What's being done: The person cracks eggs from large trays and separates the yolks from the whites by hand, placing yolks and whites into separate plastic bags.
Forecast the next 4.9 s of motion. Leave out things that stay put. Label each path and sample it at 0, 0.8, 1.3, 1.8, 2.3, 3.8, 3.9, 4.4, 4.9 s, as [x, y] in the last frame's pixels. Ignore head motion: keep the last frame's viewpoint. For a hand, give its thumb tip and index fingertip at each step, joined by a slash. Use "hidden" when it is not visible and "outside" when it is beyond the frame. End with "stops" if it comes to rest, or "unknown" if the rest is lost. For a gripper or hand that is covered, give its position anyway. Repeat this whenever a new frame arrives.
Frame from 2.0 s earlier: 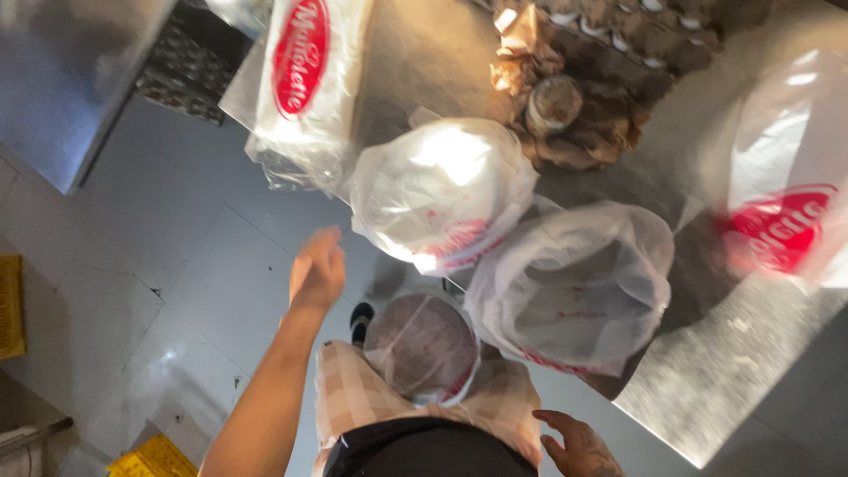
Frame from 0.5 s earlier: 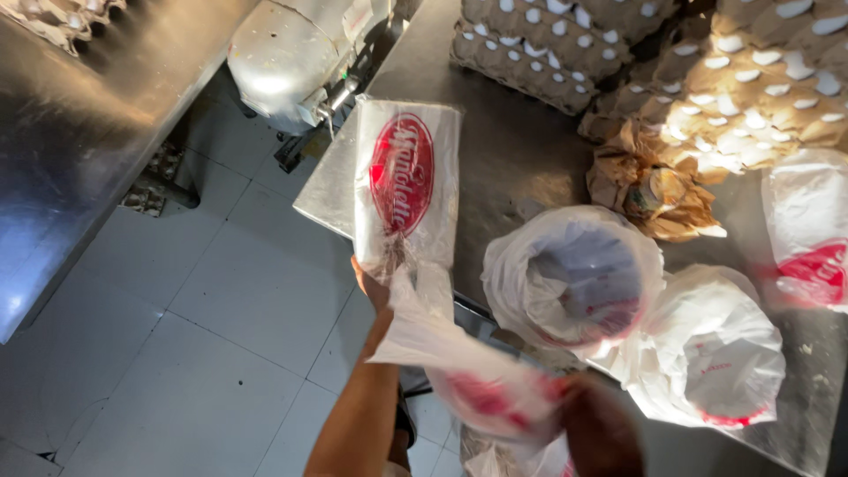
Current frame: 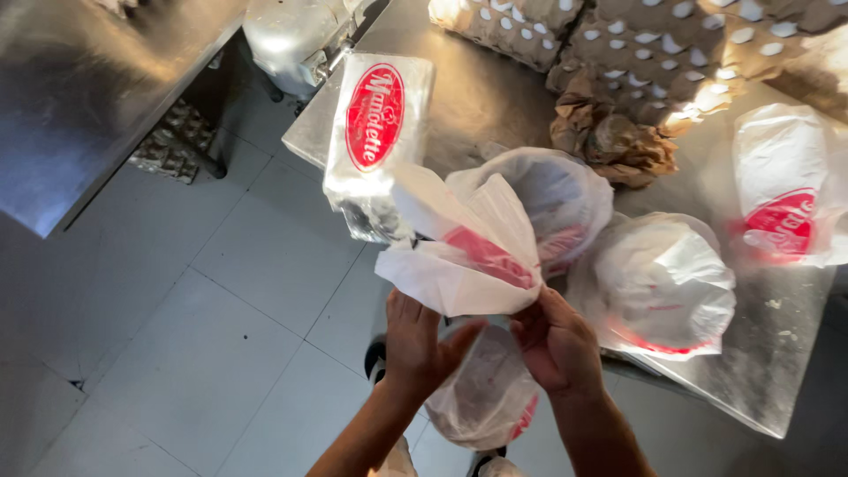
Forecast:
white plastic bag with red logo: [464, 245] outside [485, 467] [464, 396] [442, 433] hidden hidden hidden hidden
white plastic bag with red logo: [784, 183] [784, 183] [784, 183] [784, 183] [784, 183] [717, 279] [725, 276] [769, 257] [780, 249]
left hand: [476, 325]/[453, 283] outside [411, 476]/[413, 475] [385, 443]/[389, 441] [414, 419]/[399, 408] [697, 212]/[696, 215] [681, 205]/[688, 203] [683, 196]/[695, 182] [699, 223]/[737, 173]
right hand: [549, 284]/[526, 279] outside [562, 428]/[552, 425] [524, 451]/[519, 457] [613, 458]/[608, 472] [826, 312]/[802, 296] outside/[830, 306] outside outside

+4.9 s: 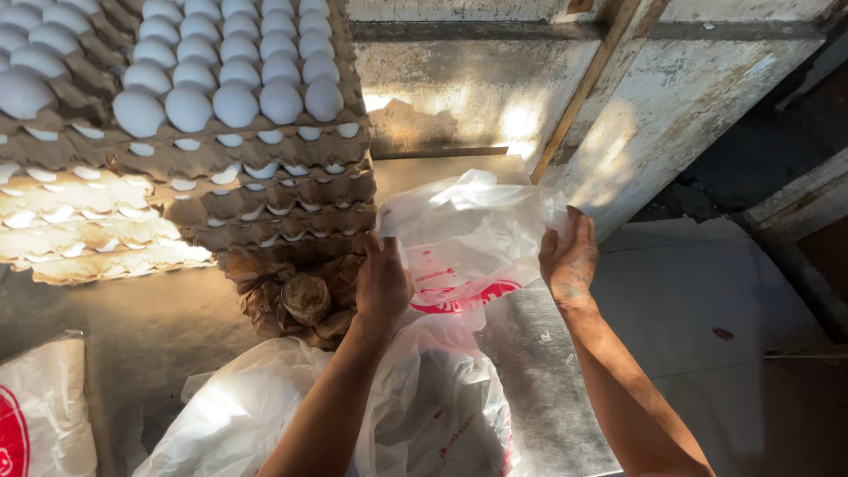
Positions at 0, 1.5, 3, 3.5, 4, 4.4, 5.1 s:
white plastic bag with red logo: [470, 245] [426, 238] stops
white egg: [323, 99] [290, 102] [288, 357] [263, 427] [267, 421] [265, 410] [257, 419]
left hand: [403, 271]/[387, 222] outside [240, 475]/[220, 437] [265, 435]/[264, 412] [248, 422]/[251, 401] [231, 414]/[245, 389] [260, 431]/[264, 401]
right hand: [552, 232]/[567, 210] [318, 128]/[300, 82] [317, 335]/[298, 340] [289, 434]/[283, 397] [301, 427]/[295, 390] [301, 421]/[293, 381] [291, 415]/[276, 389]

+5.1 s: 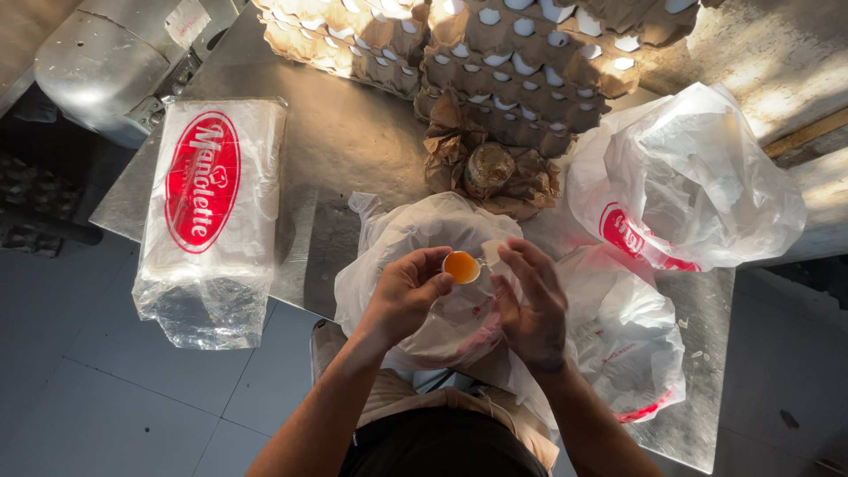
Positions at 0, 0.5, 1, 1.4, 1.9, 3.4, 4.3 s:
white egg: [470, 264] [463, 257] [477, 250] [480, 242] [607, 320] [672, 211] [672, 211]
white egg: hidden hidden hidden hidden hidden outside [535, 175]
left hand: [449, 274]/[453, 252] [428, 277]/[424, 247] [478, 308]/[452, 237] [449, 296]/[439, 248] [437, 271]/[433, 244] [420, 221]/[418, 200] [417, 256]/[417, 236]
right hand: [491, 277]/[498, 248] [479, 277]/[489, 241] [482, 265]/[495, 228] [488, 259]/[502, 225] [598, 337]/[617, 310] outside [536, 180]/[540, 167]

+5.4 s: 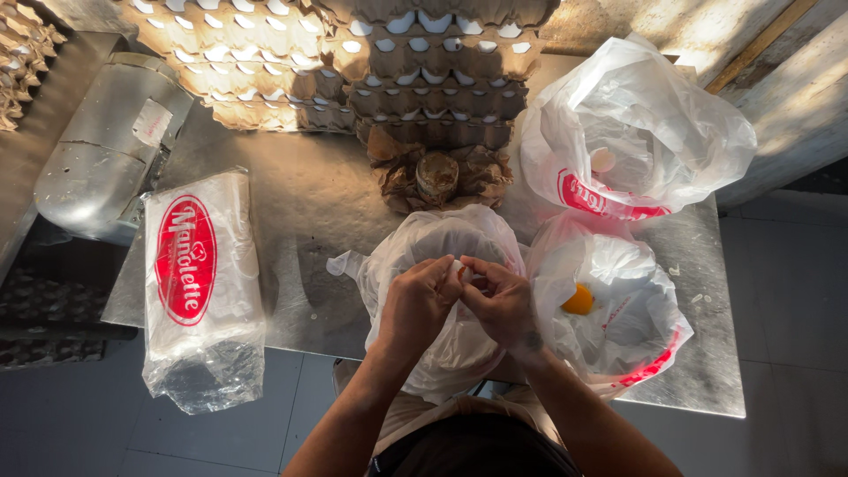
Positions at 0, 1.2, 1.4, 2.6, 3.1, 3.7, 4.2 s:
white egg: [457, 270] [451, 268] [440, 272] [444, 244] [560, 297] [632, 166] hidden
left hand: [460, 273]/[457, 266] [441, 288]/[438, 266] [428, 283]/[431, 263] [459, 314]/[422, 244] [421, 284]/[412, 258] [544, 234]/[528, 196] [377, 299]/[371, 275]
right hand: [462, 283]/[463, 258] [463, 284]/[464, 248] [446, 289]/[442, 254] [456, 256]/[465, 227] [573, 305]/[581, 276] [632, 185]/[653, 165] outside

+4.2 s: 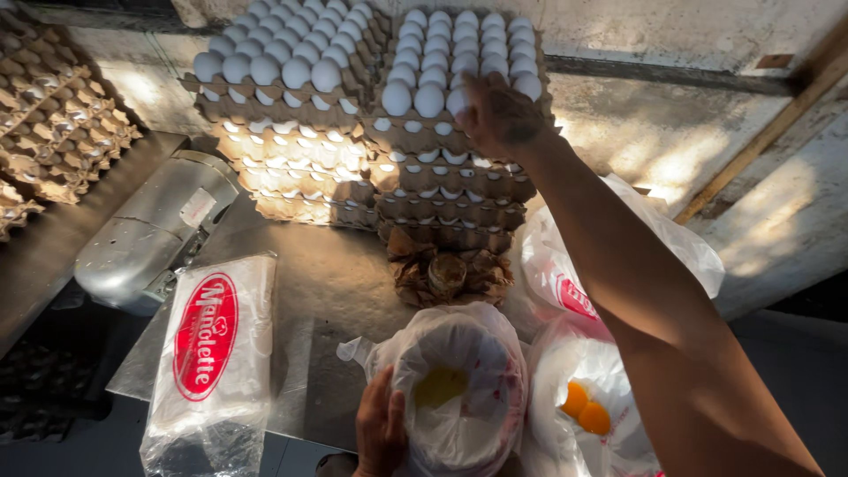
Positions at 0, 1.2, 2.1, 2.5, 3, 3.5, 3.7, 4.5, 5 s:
white egg: [461, 102] [478, 280] [482, 354] [481, 352] [472, 350] [466, 340] [468, 339] [572, 361] [620, 390]
left hand: [394, 392]/[389, 367] [415, 326]/[409, 304] [487, 354]/[485, 343] [486, 355]/[479, 339] [456, 344]/[462, 337] [430, 338]/[440, 326] [431, 337]/[441, 325] [548, 351]/[554, 339] [616, 379]/[611, 358]
right hand: [467, 115]/[474, 75] [495, 278]/[479, 274] [485, 367]/[481, 344] [494, 367]/[487, 343] [489, 372]/[490, 339] [488, 369]/[495, 328] [488, 363]/[499, 328] [580, 390]/[602, 360] [629, 417]/[649, 392]

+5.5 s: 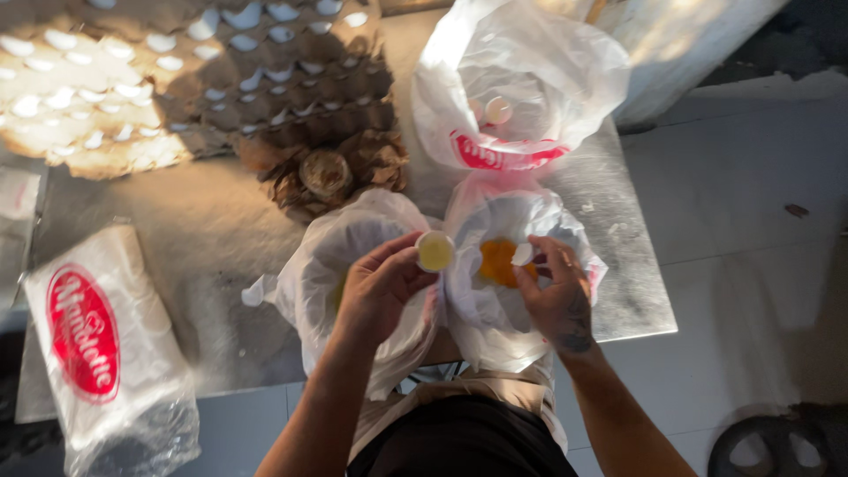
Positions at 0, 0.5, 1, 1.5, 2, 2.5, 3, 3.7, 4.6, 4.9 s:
white egg: [457, 252] [440, 227] [474, 95] [446, 87] stops
white egg: hidden hidden outside outside outside [328, 122] [337, 135] [351, 248] [359, 254] [357, 246]
jar wrapped in crumpled brown paper: [327, 175] [327, 175] [335, 169] [322, 173] [309, 167] stops
left hand: [408, 254]/[423, 236] [410, 229]/[406, 209] [304, 158]/[284, 132] [276, 191]/[282, 181] [254, 262]/[252, 251] [262, 300]/[237, 284] [237, 319]/[228, 301] [317, 267]/[312, 238] [324, 267]/[317, 246] [313, 260]/[312, 240]
right hand: [517, 271]/[529, 238] [479, 251]/[491, 221] [487, 98]/[512, 64] [354, 159]/[341, 147] outside [284, 136]/[291, 99] [302, 152]/[308, 127] [343, 262]/[332, 237] [360, 276]/[355, 244] [359, 274]/[351, 240]

